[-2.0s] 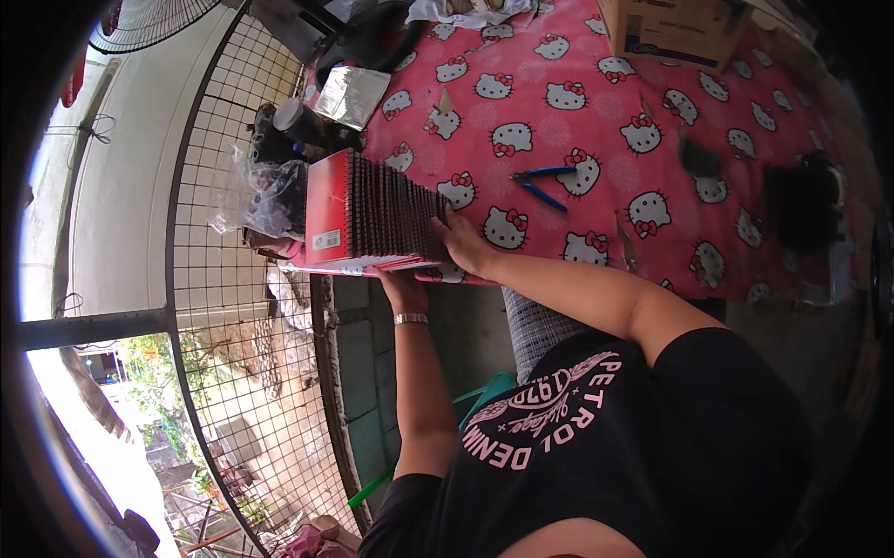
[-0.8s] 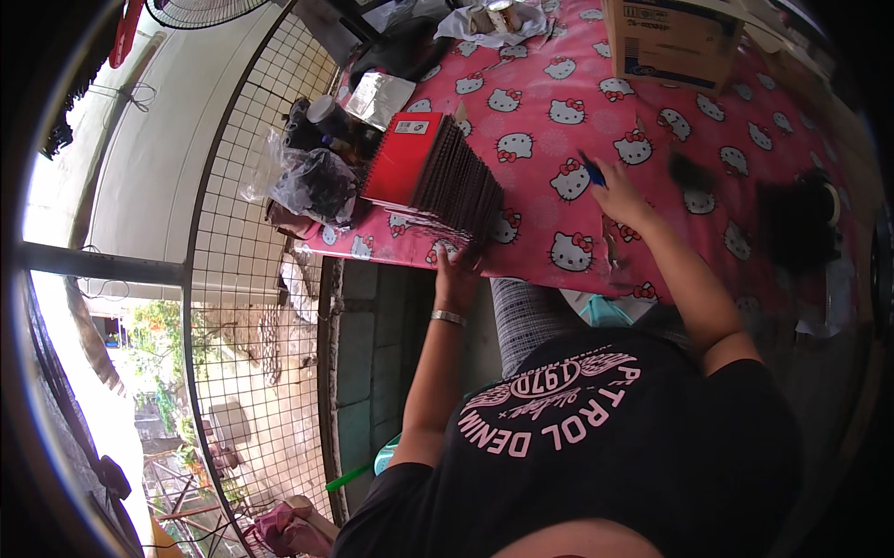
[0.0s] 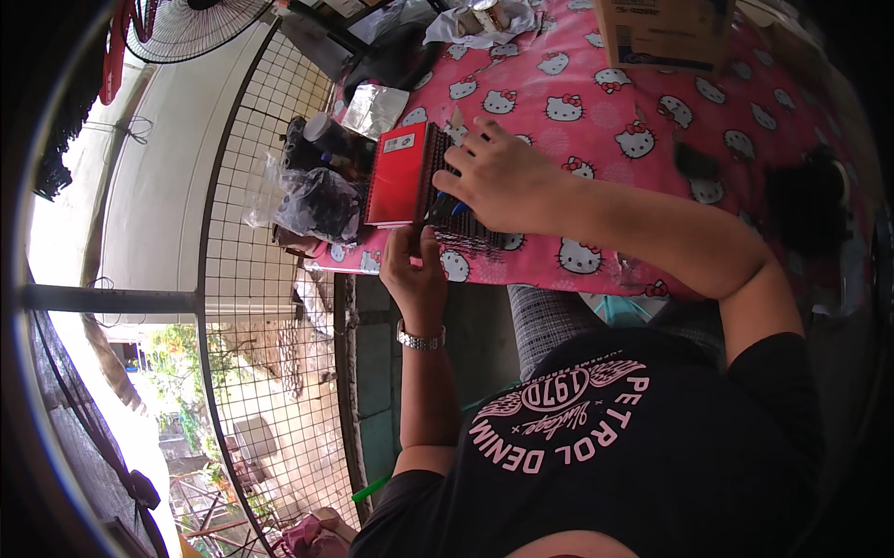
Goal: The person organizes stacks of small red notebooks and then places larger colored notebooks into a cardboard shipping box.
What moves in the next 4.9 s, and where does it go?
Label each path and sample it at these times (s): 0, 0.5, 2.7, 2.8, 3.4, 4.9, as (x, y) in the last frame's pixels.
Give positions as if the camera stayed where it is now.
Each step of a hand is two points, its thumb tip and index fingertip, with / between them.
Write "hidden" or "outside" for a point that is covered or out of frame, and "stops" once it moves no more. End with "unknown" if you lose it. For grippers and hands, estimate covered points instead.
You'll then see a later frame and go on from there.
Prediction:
blue-handled cutting pliers: (447, 205) (459, 200) (476, 216) (475, 218) (475, 227) (493, 227)
left hand: (426, 228)/(422, 233) (420, 231)/(425, 227) (448, 244)/(446, 242) (450, 244)/(448, 243) (456, 247)/(451, 243) (469, 249)/(460, 247)
right hand: (470, 187)/(451, 177) (474, 178)/(469, 171) (488, 196)/(487, 192) (486, 198)/(485, 194) (492, 208)/(493, 205) (506, 208)/(507, 204)

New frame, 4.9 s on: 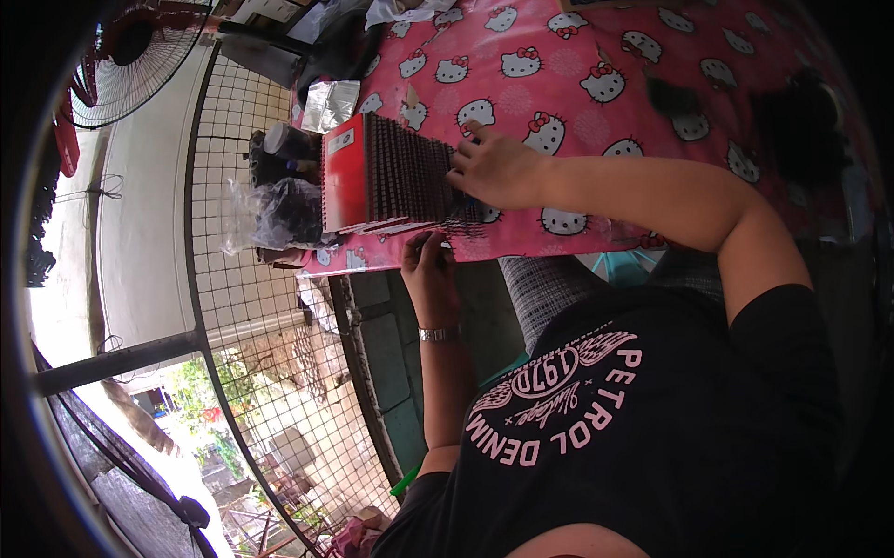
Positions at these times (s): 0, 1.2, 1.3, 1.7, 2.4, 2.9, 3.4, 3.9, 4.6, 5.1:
blue-handled cutting pliers: (461, 206) (469, 208) (467, 208) (469, 208) (470, 216) (472, 219) (473, 220) (476, 219) (487, 213) (488, 214)
left hand: (441, 235)/(431, 235) (453, 231)/(446, 231) (451, 234)/(444, 232) (451, 232)/(444, 229) (463, 229)/(454, 228) (466, 228)/(454, 230) (468, 232)/(457, 233) stops
right hand: (470, 185)/(470, 179) (478, 185)/(482, 182) (477, 183)/(478, 177) (482, 188)/(482, 184) (484, 197)/(486, 193) (489, 201)/(489, 196) (489, 205)/(490, 199) (489, 205)/(491, 200) (497, 200)/(500, 198) (499, 199)/(498, 196)

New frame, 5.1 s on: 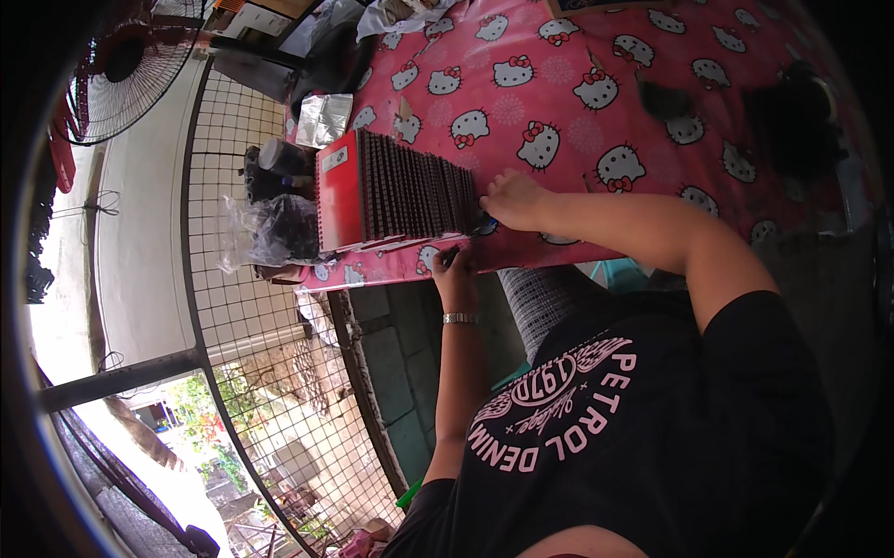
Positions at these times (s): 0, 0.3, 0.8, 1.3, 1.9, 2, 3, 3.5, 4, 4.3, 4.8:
blue-handled cutting pliers: (485, 226) (479, 232) (483, 231) (486, 226) (536, 204) (522, 215) (430, 226) stops
bunch of black spiral coil clippings: (448, 257) (453, 254) (457, 255) (463, 253) (232, 234) hidden hidden hidden hidden hidden hidden
left hand: (467, 247)/(454, 248) (475, 246)/(459, 245) (477, 245)/(461, 246) (473, 250)/(455, 249) (205, 237)/(214, 242) (197, 244)/(204, 252) (384, 194)/(364, 169) (382, 206)/(364, 173) stops
right hand: (495, 211)/(493, 208) (491, 218)/(494, 216) (499, 217)/(501, 213) (495, 219)/(495, 214) (540, 210)/(531, 195) (531, 217)/(520, 199) (426, 249)/(422, 231) (425, 235)/(428, 227) (438, 238)/(427, 215) (432, 228)/(428, 212) (436, 231)/(430, 212)

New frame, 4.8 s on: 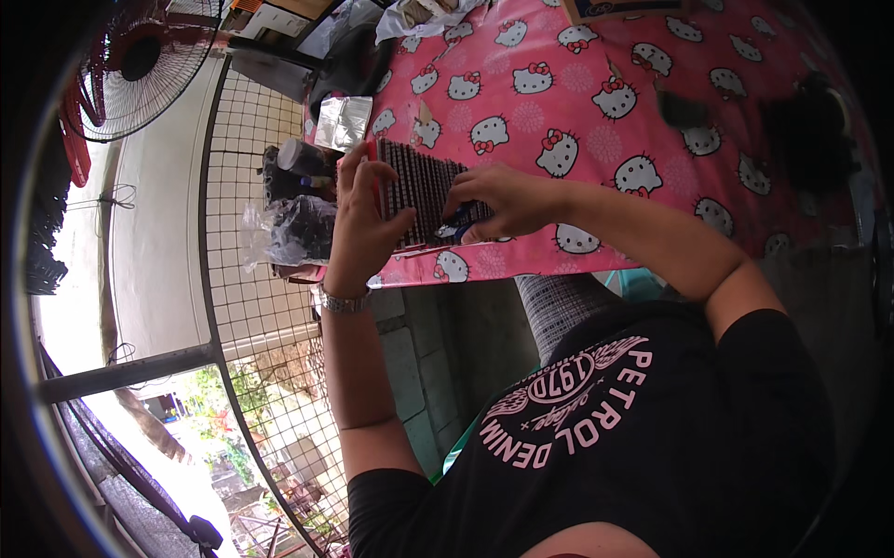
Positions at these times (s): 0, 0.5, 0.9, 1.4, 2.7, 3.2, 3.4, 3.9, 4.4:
blue-handled cutting pliers: (458, 229) (463, 232) (472, 228) (474, 230) (476, 236) (481, 230) (483, 228) (488, 225) (489, 224)
right hand: (460, 235)/(454, 215) (474, 245)/(457, 219) (469, 236)/(466, 221) (474, 236)/(468, 222) (486, 249)/(457, 227) (483, 240)/(468, 229) (484, 243)/(468, 225) (488, 243)/(472, 228) (493, 245)/(481, 235)

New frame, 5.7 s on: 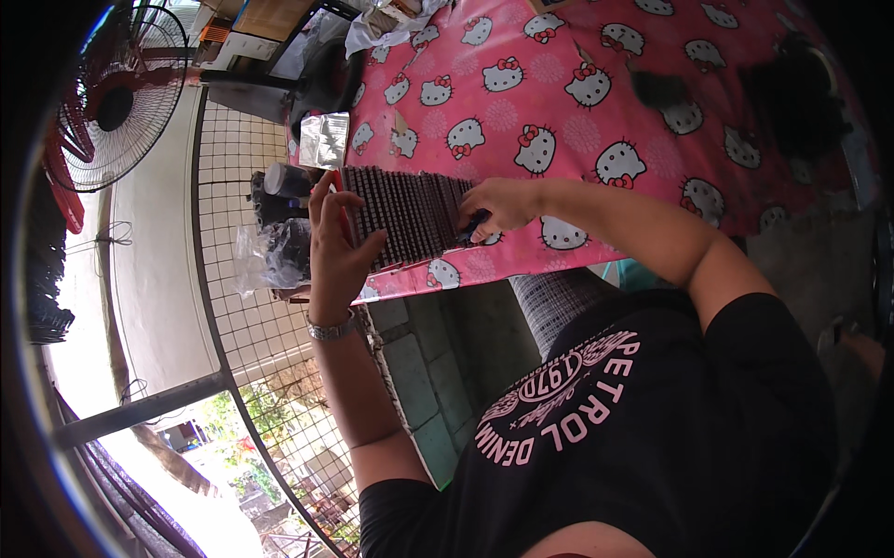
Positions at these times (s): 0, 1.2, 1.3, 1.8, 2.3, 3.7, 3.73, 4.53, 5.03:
blue-handled cutting pliers: (472, 225) (479, 226) (479, 233) stops
right hand: (473, 242)/(466, 230) (483, 244)/(475, 231) (484, 241)/(474, 225) (491, 248)/(477, 231) (490, 246)/(484, 235) (500, 249)/(481, 231) (500, 249)/(481, 231) (495, 246)/(483, 235) (493, 245)/(491, 232)

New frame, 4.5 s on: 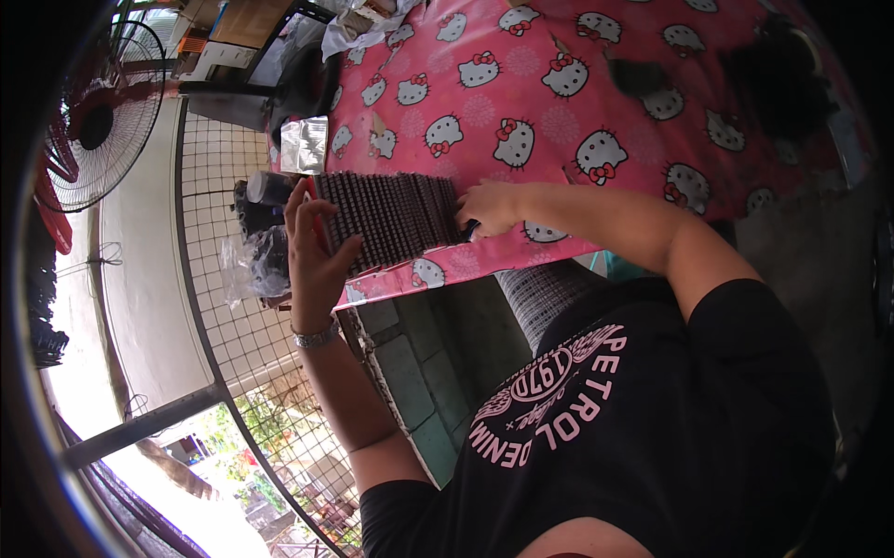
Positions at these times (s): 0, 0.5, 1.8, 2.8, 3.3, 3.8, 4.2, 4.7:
stack of red spiral notebooks: (374, 220) (375, 219) (379, 217) (375, 233) (358, 181) (335, 141) stops
blue-handled cutting pliers: (468, 229) (468, 226) (475, 232) (575, 175) (575, 175) (577, 181) (575, 174) (603, 157)
left hand: (355, 240)/(330, 209) (355, 239)/(331, 207) (359, 236)/(336, 204) (461, 253)/(419, 261) (441, 205)/(400, 217) (410, 166)/(370, 176) (406, 165)/(376, 162) (351, 163)/(361, 148)
right hand: (479, 241)/(467, 230) (477, 240)/(475, 227) (490, 245)/(479, 229) (578, 187)/(565, 155) (577, 184)/(569, 148) (578, 190)/(570, 153) (575, 183)/(568, 146) (381, 124)/(390, 116)

